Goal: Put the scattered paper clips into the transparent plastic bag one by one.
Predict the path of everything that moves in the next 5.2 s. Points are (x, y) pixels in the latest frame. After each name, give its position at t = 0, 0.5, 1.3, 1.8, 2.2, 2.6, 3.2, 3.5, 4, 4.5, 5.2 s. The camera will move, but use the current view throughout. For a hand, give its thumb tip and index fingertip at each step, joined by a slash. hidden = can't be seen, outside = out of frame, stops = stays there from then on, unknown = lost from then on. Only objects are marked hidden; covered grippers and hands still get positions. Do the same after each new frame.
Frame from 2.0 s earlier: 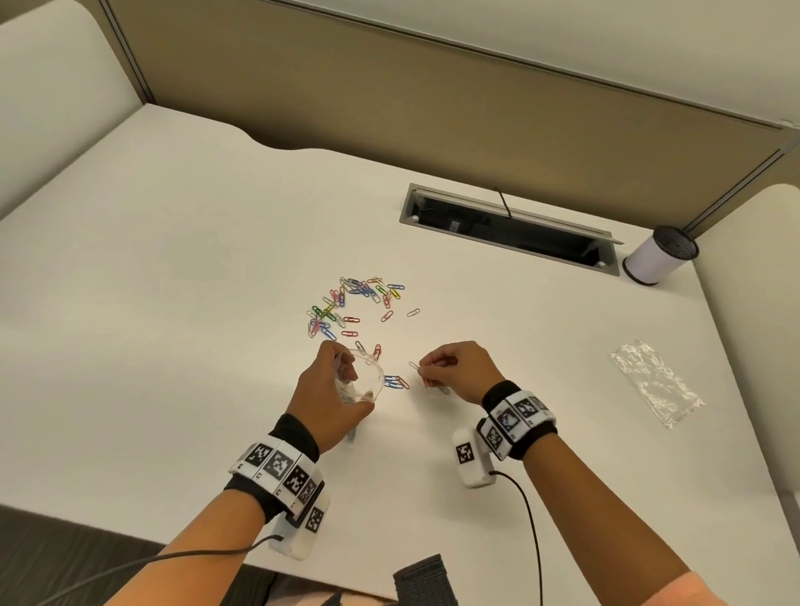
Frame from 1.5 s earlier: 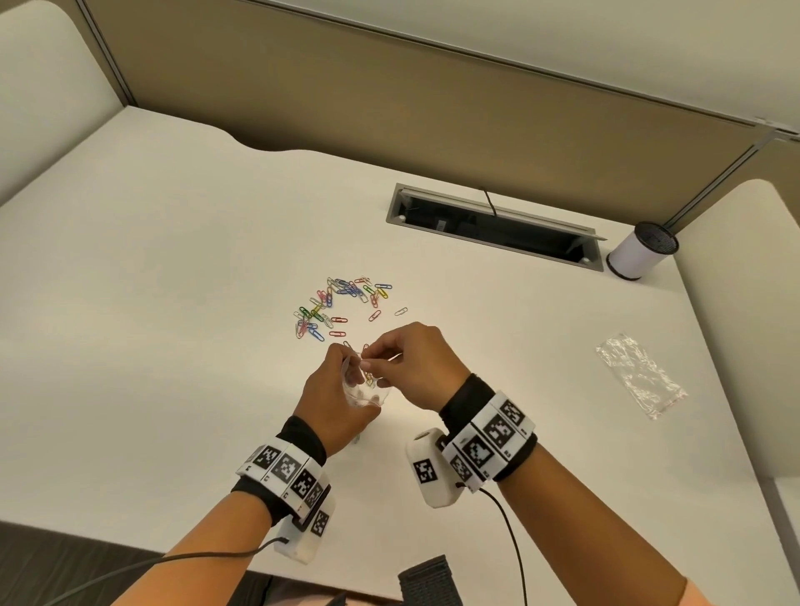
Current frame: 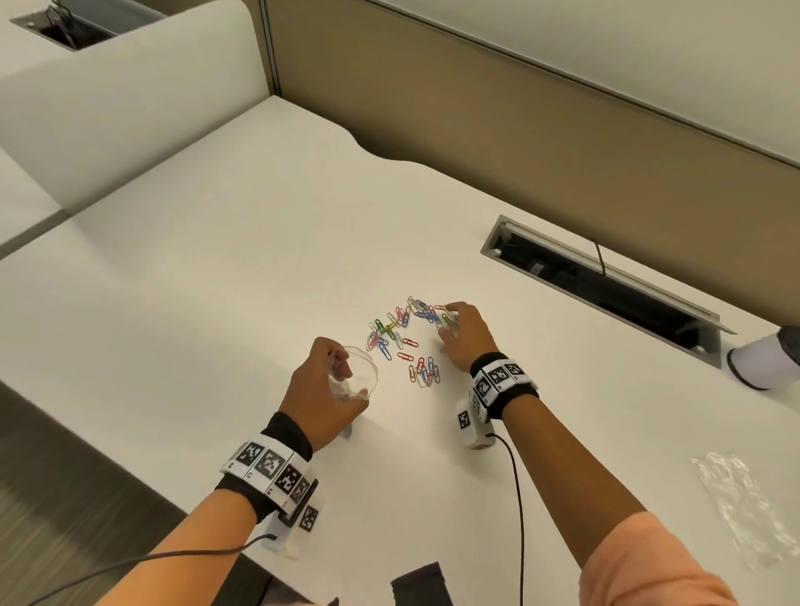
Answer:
clear zip plastic bag: (355, 377) (359, 378) (381, 403) (393, 412) (396, 410) (364, 399) (336, 390) (338, 390) (357, 387) (376, 400) (393, 415)
small bunch of colored paper clips: (445, 319) (424, 361) (453, 394) (416, 370) hidden hidden hidden hidden hidden hidden hidden
bunch of colored paper clips: hidden hidden hidden hidden hidden (411, 315) (411, 315) (410, 319) (411, 372) (439, 394) (418, 406)
left hand: (363, 395)/(344, 362) (368, 395)/(348, 363) (389, 423)/(373, 387) (402, 431)/(386, 393) (404, 430)/(389, 392) (373, 418)/(355, 383) (347, 408)/(326, 376) (347, 407)/(325, 375) (364, 404)/(344, 373) (383, 416)/(367, 382) (400, 430)/(384, 395)
right hand: (445, 329)/(449, 312) (405, 373)/(418, 334) (457, 390)/(457, 384) (423, 376)/(420, 358) (425, 386)/(422, 377) (441, 430)/(470, 393) (421, 336)/(428, 327) (402, 329)/(411, 296) (404, 390)/(407, 350) (437, 393)/(435, 388) (434, 402)/(423, 392)

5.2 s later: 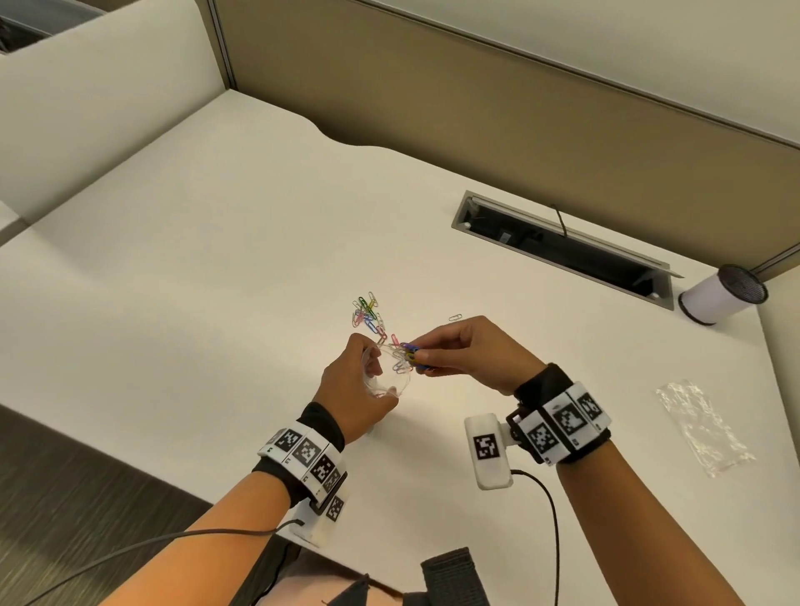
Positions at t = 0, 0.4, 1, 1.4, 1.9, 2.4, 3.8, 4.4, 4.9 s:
clear zip plastic bag: (386, 376) (404, 385) (377, 375) (366, 374) (358, 373) (344, 375) (360, 377) (374, 380) (366, 380)
small bunch of colored paper clips: hidden hidden (403, 354) (403, 354) (392, 348) (391, 356) (416, 372) (385, 353) hidden
left hand: (395, 389)/(376, 359) (414, 396)/(397, 366) (386, 390)/(368, 359) (375, 391)/(355, 360) (367, 389)/(346, 358) (356, 390)/(333, 361) (369, 391)/(348, 361) (383, 394)/(363, 363) (376, 393)/(355, 363)
right hand: (423, 356)/(412, 349) (405, 363)/(395, 360) (477, 340)/(472, 324) (422, 348)/(436, 321) (386, 365)/(403, 333) (379, 317)/(371, 292) (424, 372)/(420, 372) (392, 352)/(392, 350) (419, 357)/(421, 345)

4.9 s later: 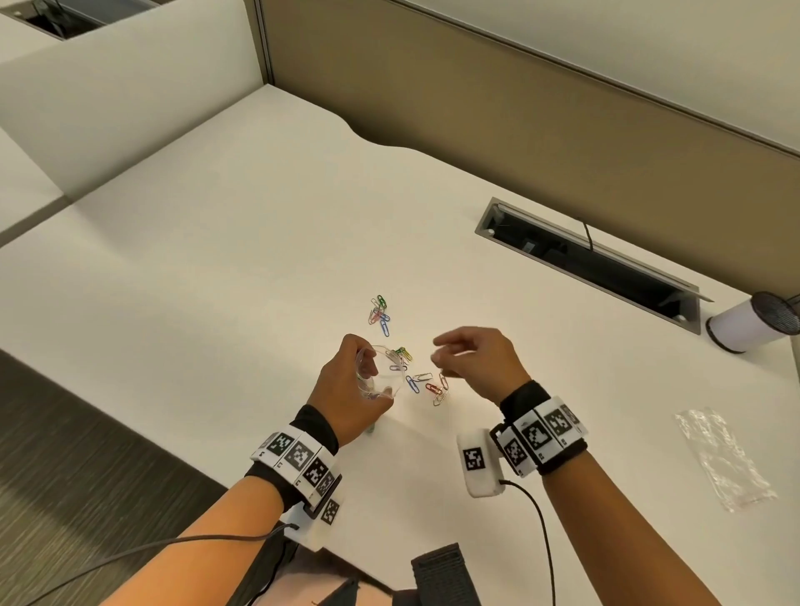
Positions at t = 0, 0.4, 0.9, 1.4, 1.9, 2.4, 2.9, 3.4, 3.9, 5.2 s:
clear zip plastic bag: (380, 377) (361, 371) (343, 368) (339, 369) (358, 371) (367, 375) (374, 377) (386, 386) (362, 374) (354, 371)
bunch of green, yellow and red paper clips: (401, 356) (401, 356) (401, 356) (386, 343) (396, 364) (423, 366) (409, 356) (386, 367) hidden hidden
left hand: (389, 391)/(371, 359) (370, 387)/(351, 355) (356, 384)/(334, 352) (350, 384)/(328, 354) (367, 386)/(347, 355) (377, 391)/(359, 359) (383, 393)/(365, 361) (395, 399)/(380, 362) (373, 389)/(355, 356) (362, 389)/(344, 356)
right hand: (434, 360)/(437, 348) (414, 393)/(433, 370) (399, 323)/(405, 312) (378, 358)/(383, 319) (408, 369)/(401, 361) (429, 374)/(434, 372) (417, 365)/(420, 362) (387, 367)/(389, 362) (424, 413)/(444, 375) (410, 386)/(395, 380)

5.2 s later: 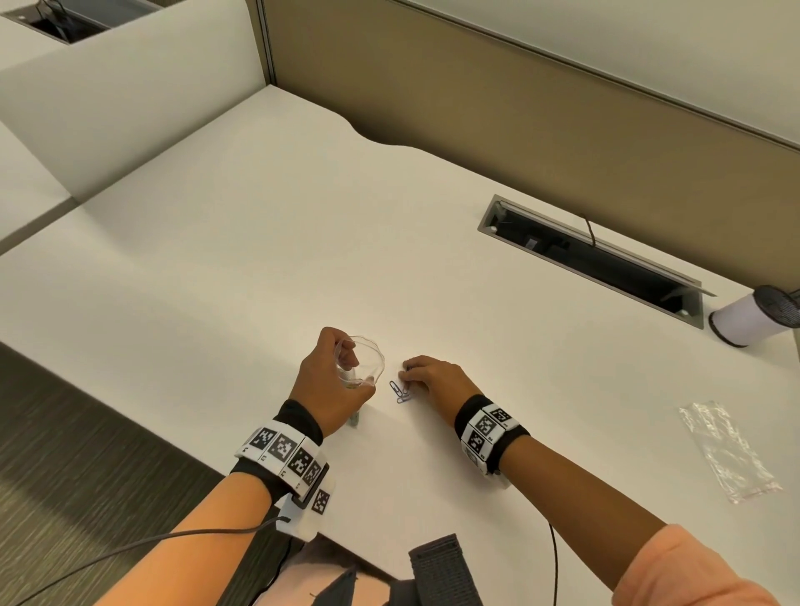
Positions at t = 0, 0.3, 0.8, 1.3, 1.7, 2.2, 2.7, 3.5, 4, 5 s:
clear zip plastic bag: (361, 366) (361, 367) (369, 373) (380, 374) (366, 372) (364, 372) (357, 373) (349, 375) (352, 373) (351, 368)
small pinch of paper clips: (405, 382) (416, 383) (424, 348) (391, 344) hidden hidden hidden hidden hidden hidden
bunch of blue, red and white paper clips: hidden hidden (414, 392) (414, 392) (414, 392) (395, 387) (392, 389) (392, 387) stops
left hand: (369, 384)/(351, 351) (368, 384)/(352, 352) (377, 388)/(360, 356) (391, 388)/(373, 358) (375, 386)/(356, 355) (374, 389)/(356, 355) (366, 389)/(349, 357) (359, 391)/(340, 357) stops
right hand: (415, 381)/(400, 376) (427, 377)/(419, 380) (417, 352)/(416, 349) (391, 343)/(389, 344) (418, 409)/(438, 374) (401, 389)/(400, 386) (409, 384)/(404, 380) (381, 397)/(401, 378) (389, 390)/(393, 382) (387, 383)/(392, 384)

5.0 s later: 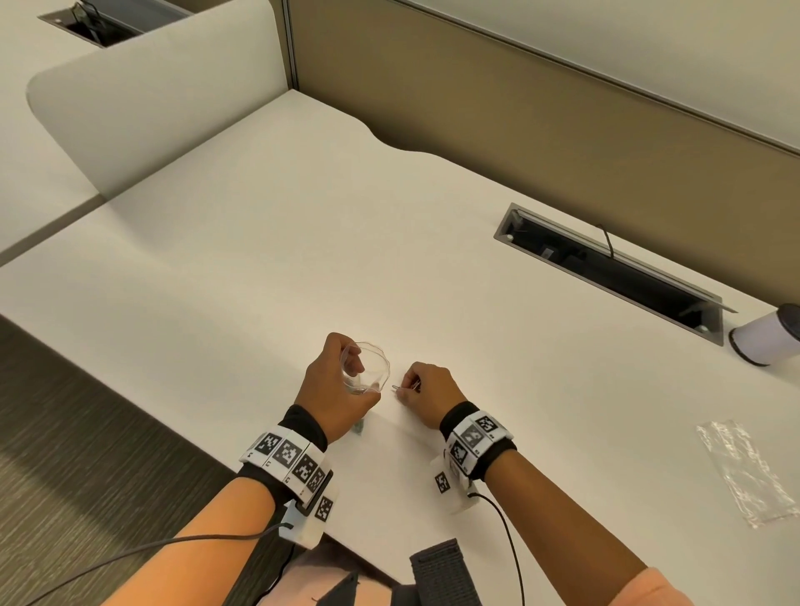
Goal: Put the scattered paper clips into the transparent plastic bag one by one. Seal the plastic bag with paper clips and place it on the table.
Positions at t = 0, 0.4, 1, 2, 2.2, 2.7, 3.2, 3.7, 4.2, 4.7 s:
clear zip plastic bag: (366, 372) (375, 374) (405, 375) (455, 391) (456, 390) (452, 390) (446, 388) (449, 394) (450, 399) (455, 405)
bunch of blue, red and white paper clips: (401, 389) (405, 333) hidden hidden hidden hidden hidden hidden hidden hidden
left hand: (375, 390)/(356, 357) (383, 392)/(365, 357) (415, 388)/(398, 355) (443, 380)/(438, 379) (441, 377)/(437, 375) (432, 372)/(430, 370) (452, 386)/(450, 357) (458, 380)/(457, 378) (456, 388)/(448, 386) (454, 390)/(447, 389)
right hand: (400, 389)/(404, 389) (402, 335)/(390, 334) (439, 400)/(400, 380) (494, 391)/(497, 390) (496, 390)/(502, 387) (496, 384)/(492, 382) (483, 387)/(486, 384) (473, 380)/(474, 384) (474, 389)/(477, 395) (485, 397)/(489, 405)

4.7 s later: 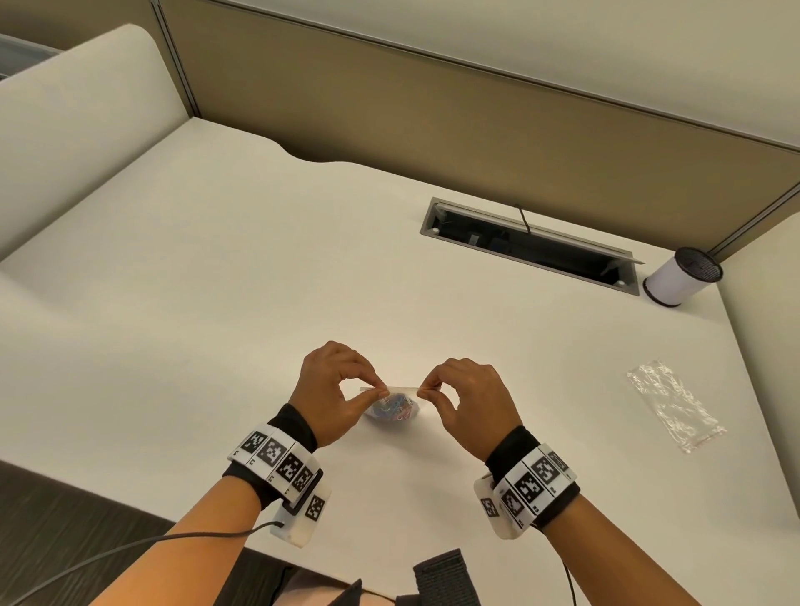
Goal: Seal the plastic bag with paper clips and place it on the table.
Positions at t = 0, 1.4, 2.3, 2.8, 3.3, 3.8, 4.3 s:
clear zip plastic bag: (394, 404) (396, 420) (416, 398) (449, 388) (521, 365) (558, 350) (570, 346)
left hand: (389, 390)/(383, 389) (385, 403)/(376, 401) (400, 384)/(397, 388) (441, 372)/(437, 376) (526, 354)/(522, 354) (566, 338)/(566, 342) (554, 313)/(558, 319)
right hand: (422, 390)/(427, 396) (418, 400)/(421, 405) (453, 388)/(452, 385) (470, 373)/(470, 376) (544, 352)/(542, 353) (581, 341)/(579, 339) (575, 349)/(570, 350)

